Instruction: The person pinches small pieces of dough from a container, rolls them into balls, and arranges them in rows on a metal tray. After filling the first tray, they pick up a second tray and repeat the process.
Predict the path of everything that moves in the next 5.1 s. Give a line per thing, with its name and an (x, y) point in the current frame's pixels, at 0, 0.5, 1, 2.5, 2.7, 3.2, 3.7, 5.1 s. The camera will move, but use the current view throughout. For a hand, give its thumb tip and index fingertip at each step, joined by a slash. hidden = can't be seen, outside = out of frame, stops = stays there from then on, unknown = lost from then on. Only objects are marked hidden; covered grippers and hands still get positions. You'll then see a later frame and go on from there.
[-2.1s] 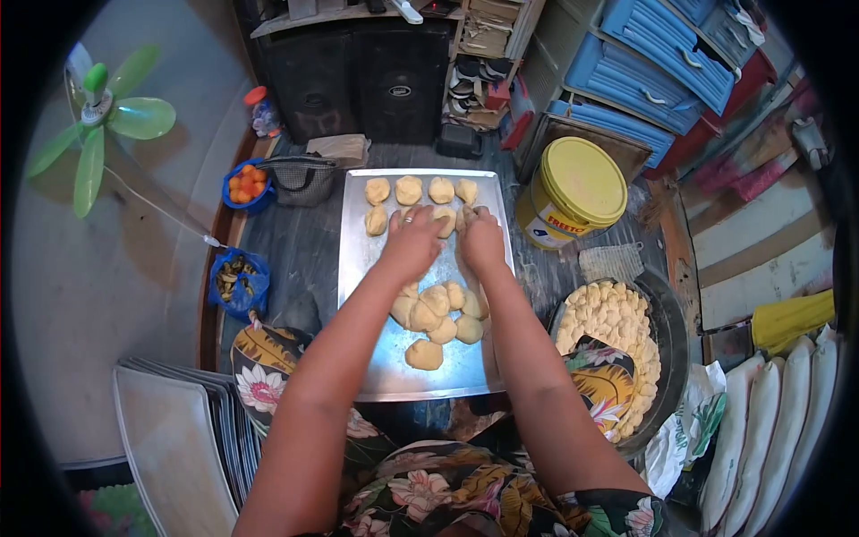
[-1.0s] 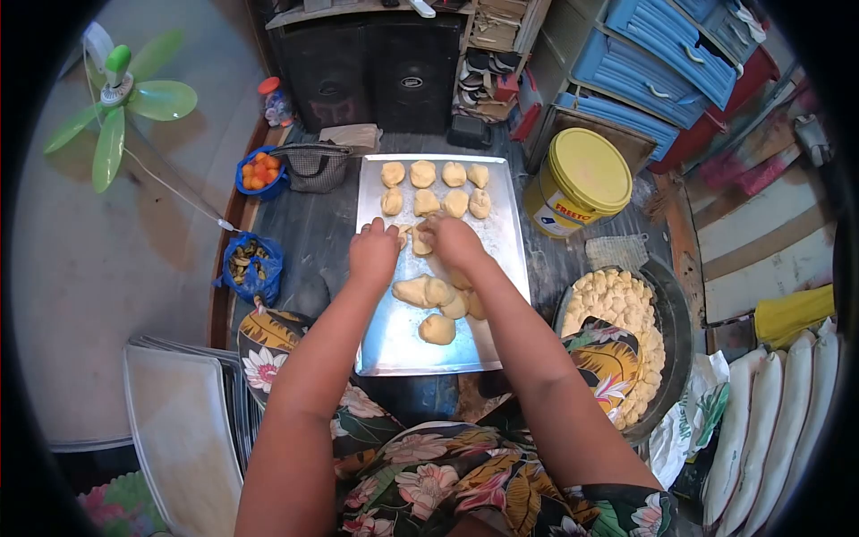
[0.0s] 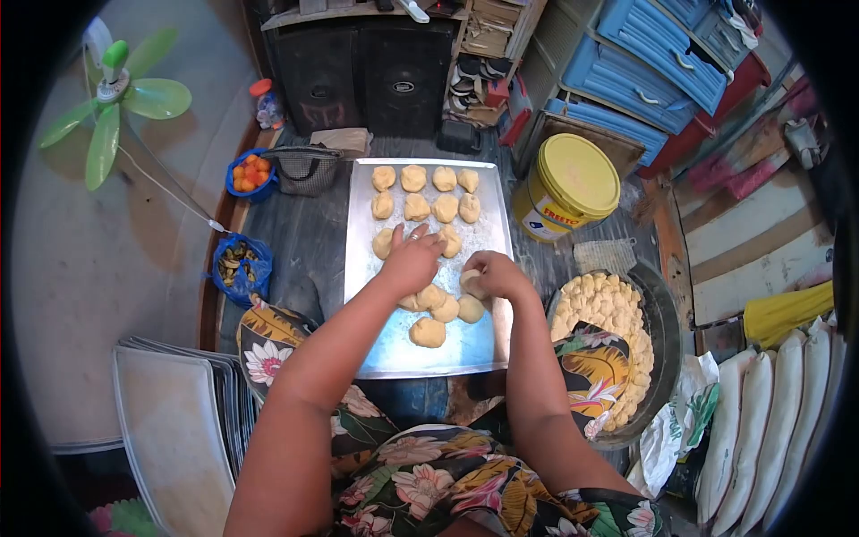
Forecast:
dough ball: (472, 282) (462, 253) (477, 246) stops
oblong dough ball: (408, 301) (408, 301) (380, 296) (382, 291) stops
dough ball: (431, 297) (431, 297) (409, 290) hidden (414, 290) stops
dough ball: hidden hidden (428, 278) (457, 286) stops
dough ball: (470, 309) (470, 309) hidden (484, 284) stops
dough ball: (427, 333) (427, 333) (427, 333) (427, 333) (427, 333) (427, 336) (394, 332) (396, 338)
dough ball: (446, 309) (446, 309) (446, 309) (446, 309) (445, 308) (440, 309) (422, 326) (424, 330)
left hand: (433, 265)/(441, 245) (413, 268)/(421, 255) (376, 296)/(371, 287) (446, 300)/(452, 278) (390, 305)/(388, 279) (417, 349)/(423, 332) (394, 346)/(396, 327) (612, 414)/(620, 410)
right hand: (466, 287)/(467, 269) (457, 265)/(459, 251) (426, 280)/(440, 270) (485, 292)/(486, 275) (456, 313)/(458, 291) (447, 328)/(452, 306) (428, 344)/(431, 326) (598, 394)/(612, 388)

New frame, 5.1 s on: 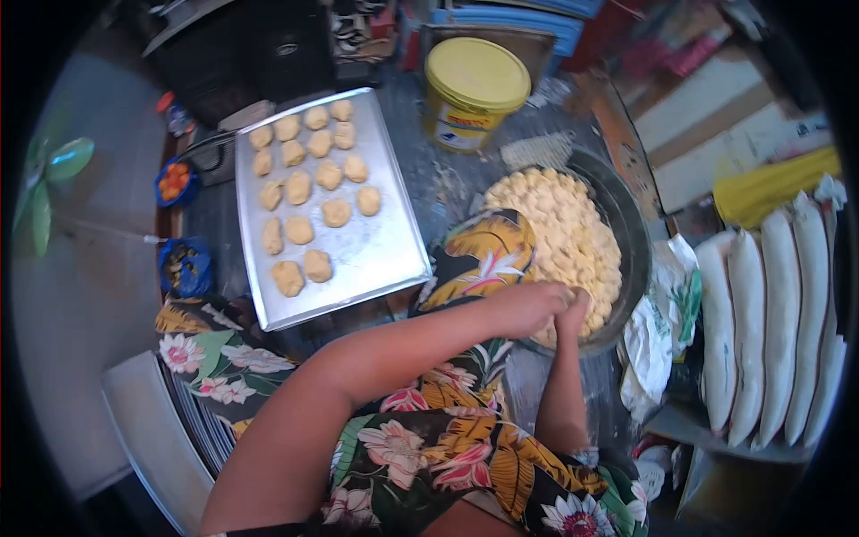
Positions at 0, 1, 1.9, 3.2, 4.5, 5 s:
dough ball: hidden (368, 222) (369, 244) stops
left hand: (549, 317)/(561, 310) (358, 277)/(350, 256) (346, 270)/(345, 260) (298, 195)/(298, 180) (294, 232)/(290, 228) (315, 263)/(310, 258)
right hand: (552, 298)/(568, 288) (370, 228)/(366, 207) (375, 252)/(366, 236) (342, 185)/(325, 174) (342, 215)/(336, 207) (340, 265)/(333, 251)

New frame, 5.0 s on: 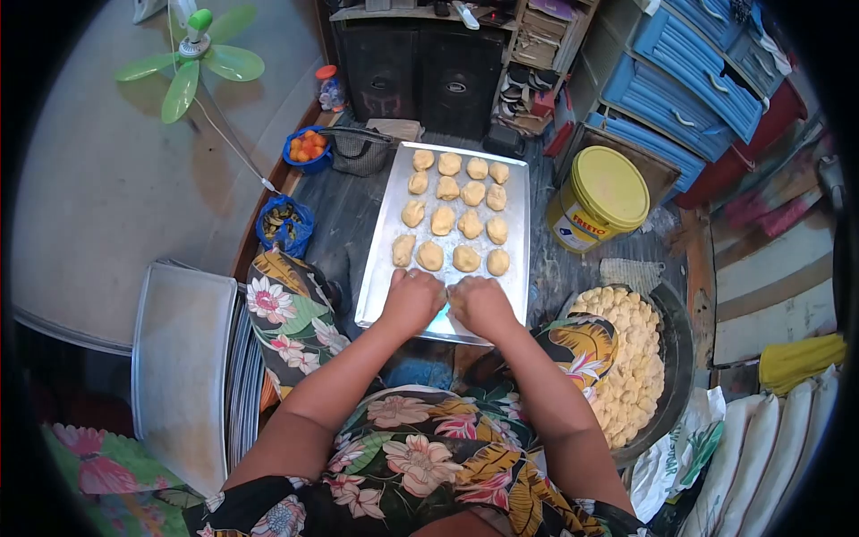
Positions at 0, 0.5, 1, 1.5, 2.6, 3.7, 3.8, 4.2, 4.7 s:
dough ball: (407, 294) (406, 294) (394, 297) (375, 303) hidden hidden hidden hidden hidden
metal baking tray: (183, 369) (183, 369) (183, 369) (186, 379) (310, 288) (442, 242) stops
left hand: (439, 293)/(437, 287) (406, 302)/(413, 285) (390, 305)/(393, 283) (226, 368)/(211, 349) (234, 236)/(214, 226) (373, 233)/(363, 226) stops
right hand: (458, 305)/(456, 290) (477, 306)/(476, 291) (475, 304)/(475, 286) (331, 349)/(315, 332) (346, 279)/(338, 266) (511, 224)/(521, 216) (511, 229)/(524, 221) stops

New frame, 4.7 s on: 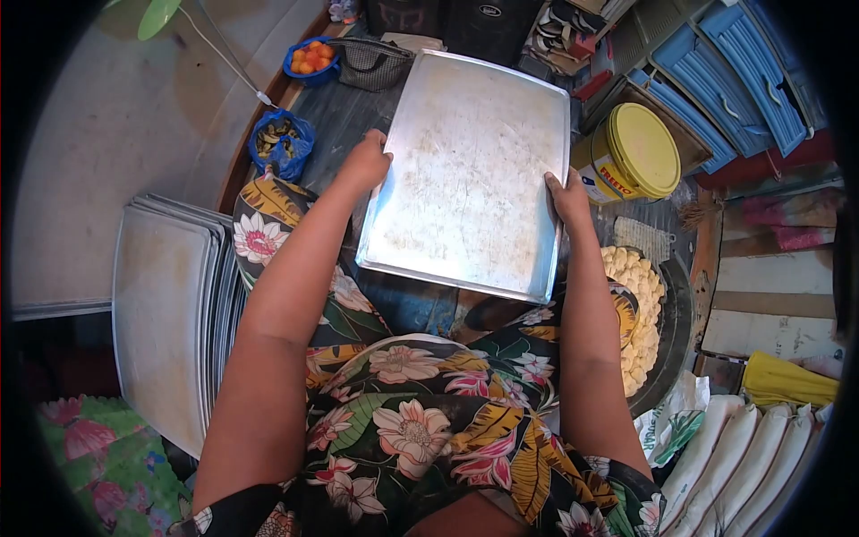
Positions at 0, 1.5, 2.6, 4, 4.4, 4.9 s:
metal baking tray: (468, 175) (473, 172) (486, 175) stops
left hand: (390, 155)/(381, 141) (397, 142)/(386, 127) (678, 265)/(687, 244) (638, 315)/(633, 312) stops
right hand: (548, 174)/(565, 168) (555, 161)/(583, 148) (661, 248)/(687, 229) (608, 346)/(624, 351) (602, 344)/(612, 339) (564, 348)/(581, 342)

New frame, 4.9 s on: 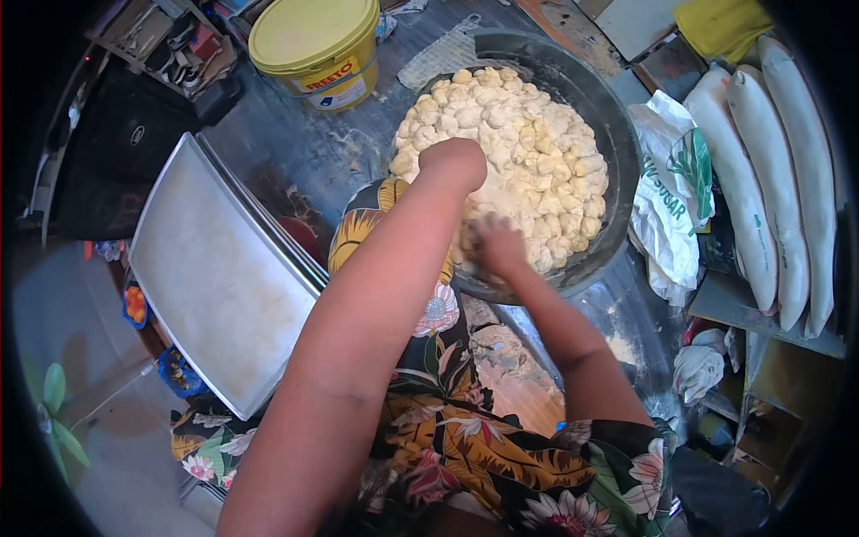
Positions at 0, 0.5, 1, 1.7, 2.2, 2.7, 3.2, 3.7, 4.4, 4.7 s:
clump of dough pieces: hidden hidden hidden hidden hidden (503, 246) (514, 265) (275, 188) (202, 296) (202, 296)
left hand: (461, 168)/(461, 168) (464, 163)/(464, 161) (450, 162)/(452, 158) (457, 167)/(460, 163) (462, 173)/(465, 169) (464, 174)/(469, 173) (476, 181)/(479, 175) (244, 209)/(233, 141) (244, 218)/(196, 191) (508, 124)/(483, 92)
right hand: (466, 254)/(478, 224) (461, 246)/(466, 225) (450, 232)/(459, 203) (486, 194)/(509, 175) (505, 223)/(523, 201) (493, 256)/(503, 232) (527, 274)/(520, 255) (292, 235)/(266, 200) (288, 143)/(281, 101) (459, 130)/(468, 104)

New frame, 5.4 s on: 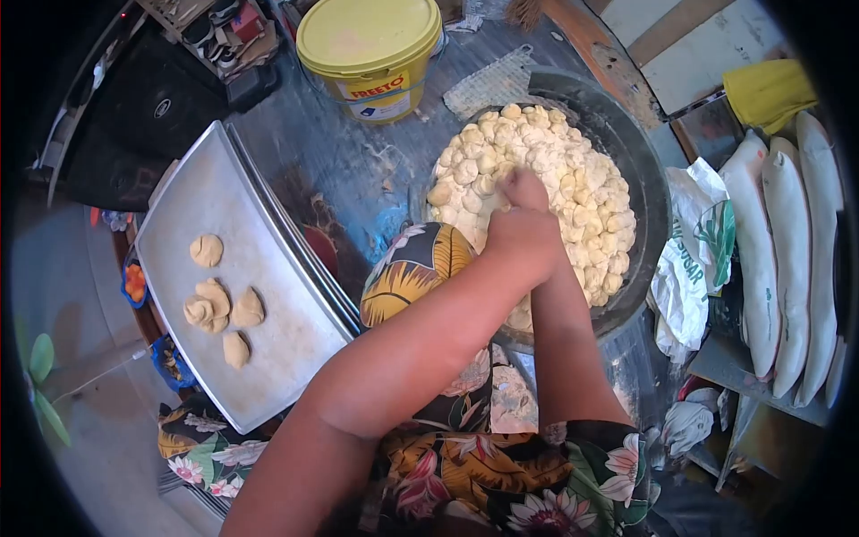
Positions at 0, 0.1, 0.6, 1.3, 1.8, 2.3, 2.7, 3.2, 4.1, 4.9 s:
left hand: (540, 239)/(535, 233) (543, 217)/(538, 208) (538, 150)/(537, 136) (536, 143)/(534, 126) (534, 148)/(534, 133) (539, 156)/(536, 145) (535, 159)/(532, 153) (541, 166)/(540, 163) (540, 171)/(542, 169) (535, 170)/(534, 164)
right hand: (495, 182)/(503, 174) (484, 175)/(491, 162) (464, 167)/(477, 147) (477, 180)/(486, 170) (530, 224)/(555, 210) (488, 221)/(516, 199) (528, 257)/(559, 235) (510, 276)/(538, 244) (508, 300)/(520, 271) (528, 261)/(531, 239)

